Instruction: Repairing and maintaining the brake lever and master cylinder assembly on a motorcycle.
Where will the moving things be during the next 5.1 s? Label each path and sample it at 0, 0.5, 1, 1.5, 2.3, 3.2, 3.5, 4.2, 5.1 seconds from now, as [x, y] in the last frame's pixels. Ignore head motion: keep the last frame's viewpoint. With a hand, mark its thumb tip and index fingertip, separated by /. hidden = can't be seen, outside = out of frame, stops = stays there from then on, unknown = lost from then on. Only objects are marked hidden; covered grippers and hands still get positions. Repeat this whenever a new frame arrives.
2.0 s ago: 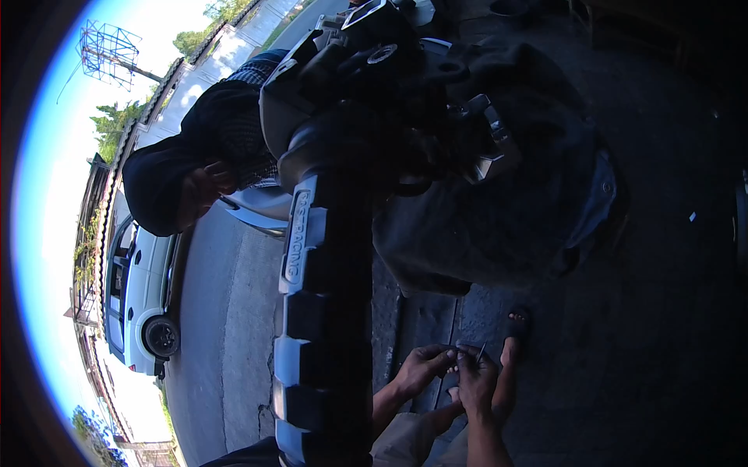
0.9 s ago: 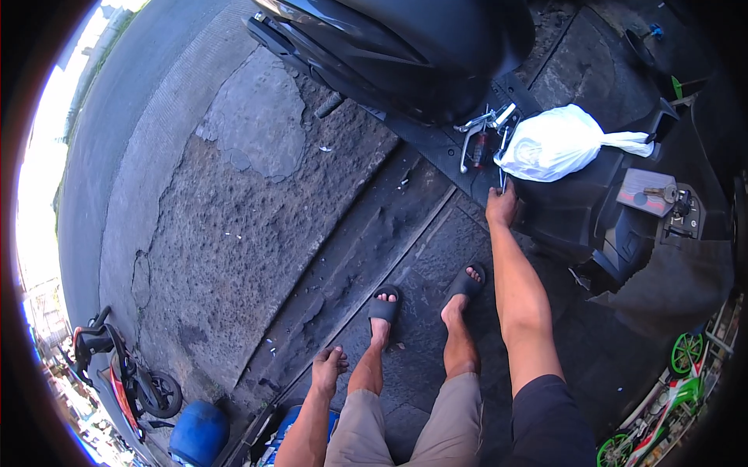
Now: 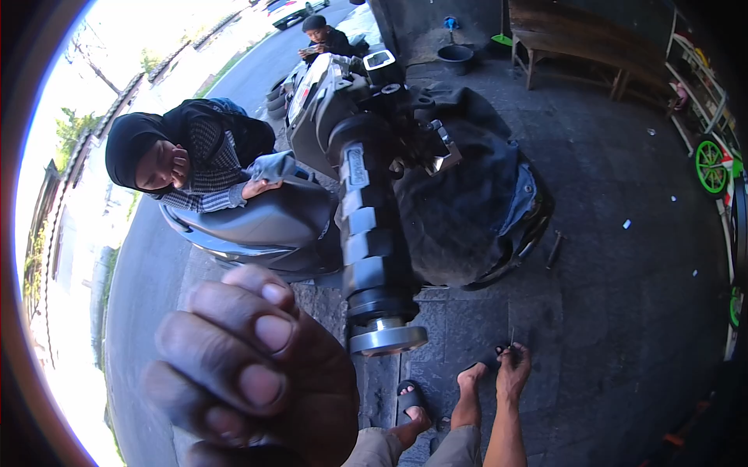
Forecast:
yellow-handled screwdriver: [471, 280] [535, 294] [503, 202] [478, 146] [419, 161] hidden hidden hidden [408, 174]
left hand: [179, 448]/[232, 418] [165, 355]/[231, 374] [145, 320]/[219, 332] [169, 363]/[264, 353] [236, 426]/[343, 372] [335, 379]/[405, 338] [388, 366]/[421, 321] [254, 414]/[362, 349] [227, 386]/[296, 407]
right hand: [507, 350]/[511, 344] [530, 304]/[533, 294] [508, 216]/[501, 187] [455, 148]/[451, 129] [431, 169]/[421, 161] [448, 198]/[440, 180] [457, 210]/[453, 195] [414, 176]/[414, 156] [418, 180]/[398, 173]

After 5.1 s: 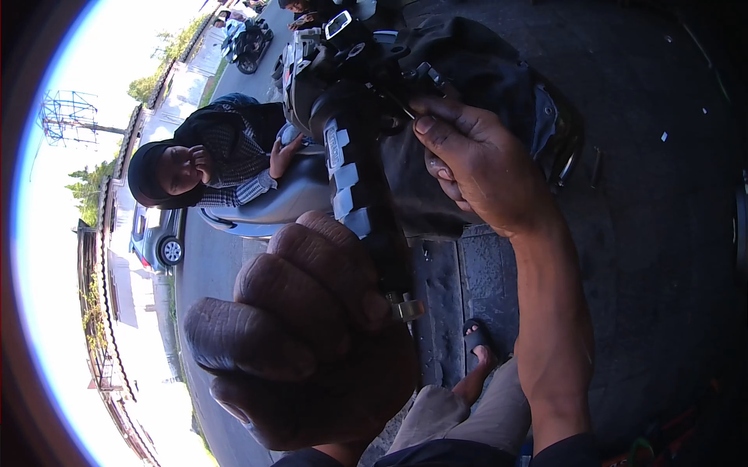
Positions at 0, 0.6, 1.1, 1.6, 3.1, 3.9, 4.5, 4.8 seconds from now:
yellow-handled screwdriver: [409, 113] [425, 92] [403, 85] [411, 71] [430, 74] [433, 57] [489, 68] [475, 71]
left hand: [226, 369]/[298, 380] [206, 369]/[303, 372] [200, 371]/[297, 367] [210, 383]/[304, 360] [226, 410]/[278, 405] [226, 414]/[278, 407] [245, 407]/[304, 399] [243, 416]/[303, 405]
right hand: [419, 117]/[400, 115] [443, 105]/[433, 87] [439, 85]/[439, 76] [435, 81]/[439, 72] [445, 79]/[428, 67] [449, 80]/[428, 65] [496, 85]/[476, 64] [480, 88]/[462, 65]

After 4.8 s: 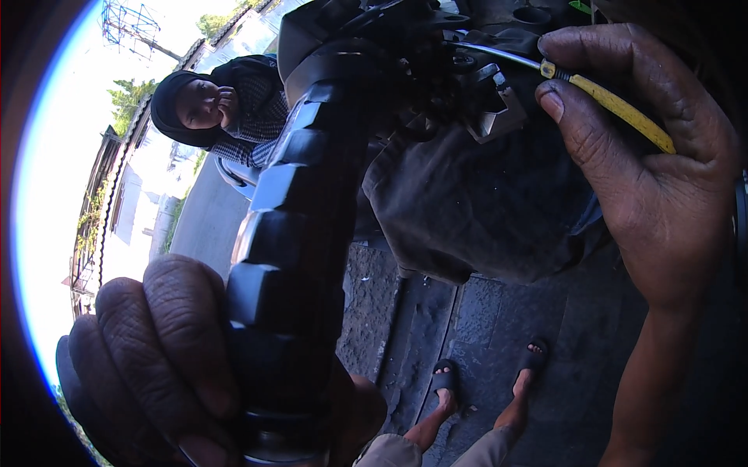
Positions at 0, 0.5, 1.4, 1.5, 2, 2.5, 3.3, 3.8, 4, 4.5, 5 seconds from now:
yellow-handled screwdriver: [561, 74] [546, 67] [541, 40] [534, 41] [527, 43] [494, 71] [470, 46] [454, 66] hidden hidden hidden
left hand: [103, 412]/[167, 438] [89, 404]/[153, 435] unknown
right hand: [562, 99]/[546, 59] [546, 91]/[526, 42] [523, 34]/[513, 35] [527, 39]/[514, 39] [517, 38]/[500, 47] [513, 113]/[505, 87] [465, 78]/[482, 93] [468, 59]/[489, 91] [461, 71]/[480, 115] [453, 84]/[438, 152] [452, 80]/[430, 151]

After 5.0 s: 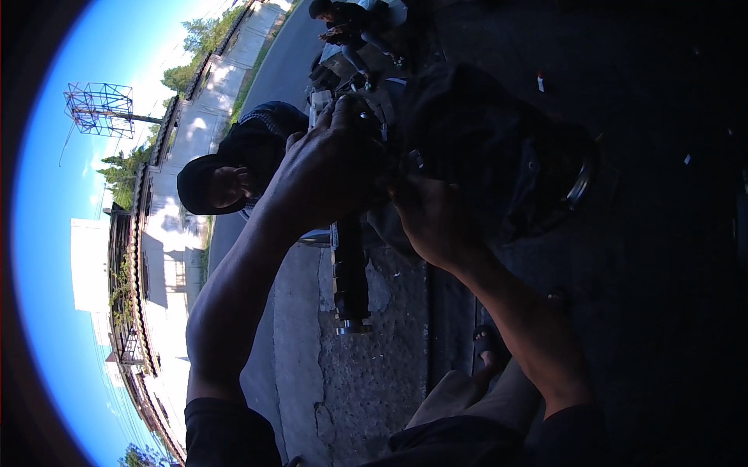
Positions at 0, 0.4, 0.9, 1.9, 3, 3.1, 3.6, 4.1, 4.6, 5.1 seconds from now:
yellow-handled screwdriver: hidden hidden [410, 173] [405, 162] [433, 174] [429, 168] [430, 157] [434, 154] [428, 149] [426, 141]
left hand: [377, 174]/[378, 142] [381, 176]/[377, 160] [386, 182]/[377, 147] [380, 185]/[373, 151] [352, 146]/[327, 101] [303, 164]/[304, 139] [389, 220]/[419, 207] [406, 206]/[435, 191] [434, 180]/[451, 164] [430, 176]/[445, 158]
right hand: [392, 177]/[396, 208] [398, 176]/[414, 184] [413, 174]/[434, 179] [407, 166]/[430, 157] [414, 197]/[421, 204] [408, 192]/[412, 198] [411, 182]/[412, 193] [416, 182]/[414, 189] [412, 179]/[408, 186] [416, 177]/[412, 183]

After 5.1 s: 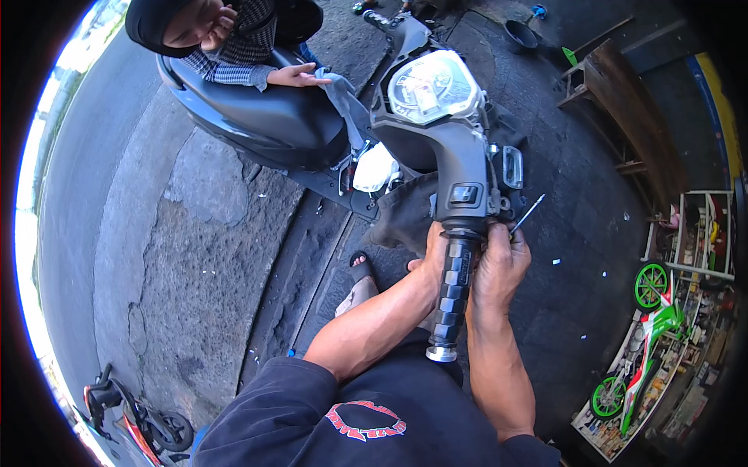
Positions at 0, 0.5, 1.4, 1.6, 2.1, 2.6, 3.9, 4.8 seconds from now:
yellow-handled screwdriver: [526, 216] [524, 214] [522, 212] [521, 212] hidden hidden hidden outside
left hand: [465, 201]/[485, 200] [461, 198]/[494, 205] [464, 195]/[481, 193] [465, 194]/[482, 192] [460, 193]/[483, 195] [350, 267]/[379, 256] outside outside
right hand: [494, 225]/[480, 220] [497, 221]/[487, 227] [491, 219]/[478, 216] [492, 218]/[478, 214] [503, 228]/[494, 227] [389, 287]/[385, 268] outside outside

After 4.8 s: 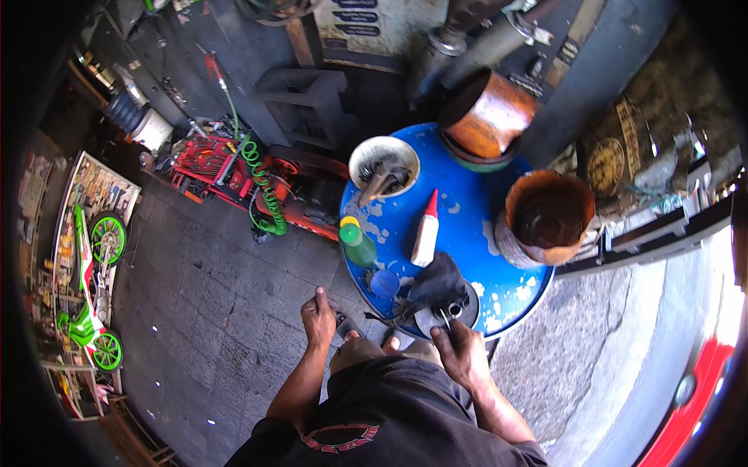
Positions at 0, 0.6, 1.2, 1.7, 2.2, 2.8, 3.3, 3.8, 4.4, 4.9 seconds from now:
yellow-handled screwdriver: [445, 320] [497, 296] [499, 341] [499, 368] [579, 329] [638, 287] hidden hidden [617, 295] hidden
small brake master cylinder piston: hidden hidden hidden [500, 340] [512, 339] [521, 339] [475, 365] [437, 383] [531, 305] [577, 232]
left hand: [319, 287]/[333, 306] [391, 314]/[384, 300] [437, 300]/[429, 296] [508, 338]/[501, 337] [534, 346]/[524, 343] [519, 332]/[514, 332] [479, 364]/[473, 365] [446, 381]/[442, 380] [531, 312]/[524, 316] [582, 230]/[577, 232]
right hand: [436, 331]/[447, 342] [479, 306]/[483, 302] [470, 288]/[476, 287] [498, 372]/[493, 376] [609, 333]/[600, 341] [633, 294]/[626, 293] [604, 276]/[600, 278] [597, 263]/[598, 255] [614, 293]/[607, 301] [621, 302]/[620, 310]

